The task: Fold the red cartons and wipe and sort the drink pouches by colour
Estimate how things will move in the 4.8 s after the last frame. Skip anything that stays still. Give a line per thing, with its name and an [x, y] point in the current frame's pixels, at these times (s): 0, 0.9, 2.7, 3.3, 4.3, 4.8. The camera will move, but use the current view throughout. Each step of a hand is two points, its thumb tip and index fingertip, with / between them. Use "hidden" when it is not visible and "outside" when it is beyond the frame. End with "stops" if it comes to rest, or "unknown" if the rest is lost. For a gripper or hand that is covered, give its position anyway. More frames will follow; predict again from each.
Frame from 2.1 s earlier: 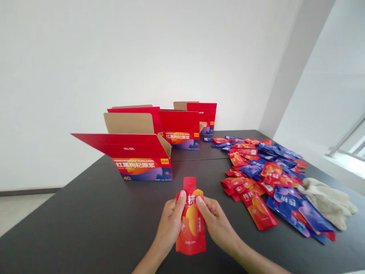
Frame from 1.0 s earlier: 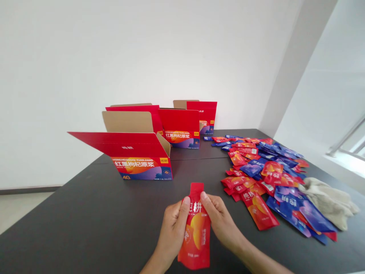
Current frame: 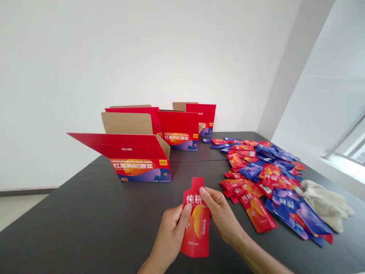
open red carton: [135, 153] [135, 153] [130, 138] stops
red drink pouch: [196, 221] [184, 170] [172, 169] stops
red drink pouch: [236, 161] [236, 161] [236, 161] [232, 159] [188, 184] [189, 195]
left hand: [194, 207]/[190, 226] [166, 171]/[165, 171] [144, 169]/[145, 155] [163, 180]/[165, 167] [188, 177]/[191, 180] [192, 180]/[190, 190]
right hand: [200, 191]/[196, 206] [185, 160]/[185, 161] [177, 165]/[180, 162] [233, 158]/[236, 155] [192, 173]/[191, 179] [193, 172]/[194, 185]

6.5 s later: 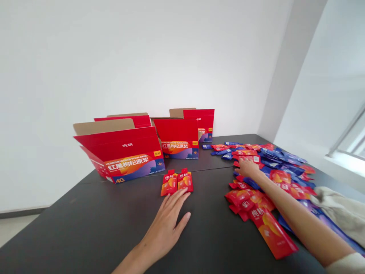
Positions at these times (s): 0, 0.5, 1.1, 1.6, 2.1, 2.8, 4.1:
red drink pouch: [251, 159] [245, 157] [230, 169] [208, 213] [207, 220] [207, 212] [198, 180]
left hand: [188, 212]/[191, 193] [190, 213]/[195, 201] [205, 191]/[213, 192] [211, 198]/[211, 206] [202, 193]/[204, 209] [206, 184]/[204, 193] [195, 182]/[193, 179]
right hand: [234, 168]/[236, 164] [246, 160]/[249, 155] [235, 173]/[235, 178] [206, 215]/[207, 213] [210, 201]/[212, 206] unknown

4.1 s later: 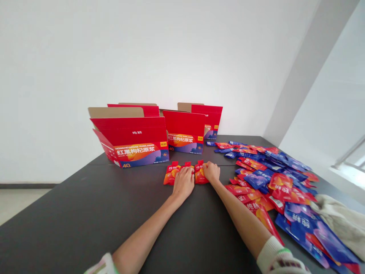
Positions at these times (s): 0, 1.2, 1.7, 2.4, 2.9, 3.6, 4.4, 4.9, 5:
red drink pouch: [252, 164] [217, 183] [215, 195] [213, 200] [206, 220] [213, 189] [216, 175] stops
left hand: [197, 175]/[195, 172] [198, 177]/[208, 185] [206, 191]/[207, 189] [213, 196]/[213, 205] [206, 189]/[205, 204] [197, 185]/[198, 193] [200, 192]/[201, 193] stops
right hand: [203, 166]/[206, 164] [222, 182]/[215, 180] [219, 194]/[223, 201] [213, 185]/[208, 186] [208, 189]/[207, 200] unknown

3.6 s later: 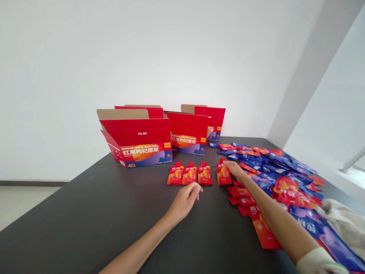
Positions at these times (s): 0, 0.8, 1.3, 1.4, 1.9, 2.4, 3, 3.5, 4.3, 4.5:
red drink pouch: [216, 189] [219, 175] stops
blue drink pouch: hidden hidden hidden hidden [258, 158] [232, 170] [205, 198] [209, 204] [156, 176] [158, 175]
left hand: [200, 186]/[202, 194] [203, 193]/[204, 193] [202, 194]/[203, 194] [201, 194]/[203, 194] [202, 194]/[203, 194] [210, 181]/[215, 180] [204, 180]/[201, 194] [208, 187]/[204, 201] [160, 168]/[159, 169] [161, 168]/[160, 166]

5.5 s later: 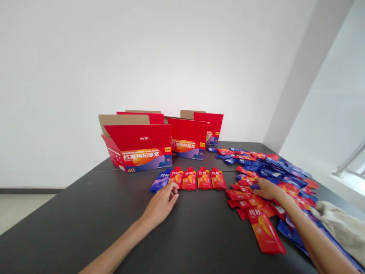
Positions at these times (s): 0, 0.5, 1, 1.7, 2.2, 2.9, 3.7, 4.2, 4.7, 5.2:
blue drink pouch: [257, 186] [262, 191] [250, 198] [199, 227] [205, 232] [209, 241] [209, 234] [197, 226] [139, 184] [148, 183]
left hand: [177, 194]/[179, 193] [178, 197]/[180, 195] [184, 196]/[185, 195] [197, 195]/[196, 204] [204, 206]/[196, 217] [206, 215]/[193, 226] [209, 220]/[202, 231] [194, 203]/[191, 216] [144, 172]/[142, 175] [148, 176]/[146, 175]
right hand: [251, 189]/[251, 183] [271, 202]/[258, 185] unknown

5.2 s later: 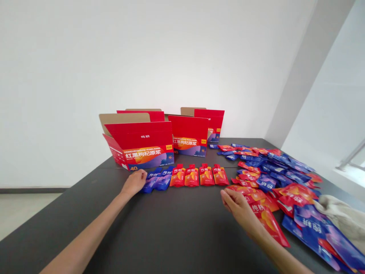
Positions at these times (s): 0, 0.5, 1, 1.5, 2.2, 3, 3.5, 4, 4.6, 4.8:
red drink pouch: hidden hidden hidden hidden [254, 179] [197, 217] [202, 236] [197, 238] [171, 203] [172, 202]
left hand: [149, 174]/[148, 173] [179, 202]/[182, 199] [188, 209]/[193, 207] [186, 209]/[191, 207] [190, 207]/[193, 205] [202, 200]/[203, 210] [200, 205]/[192, 230] [198, 205]/[191, 223] [173, 190]/[168, 194] [171, 188]/[167, 192]
right hand: [222, 190]/[227, 203] [250, 193]/[251, 185] [245, 192]/[244, 179] [252, 185]/[252, 180] [257, 176]/[257, 179] [204, 229]/[207, 227] [207, 210]/[212, 223] [207, 205]/[207, 221] [211, 199]/[213, 213] [216, 194]/[217, 208]

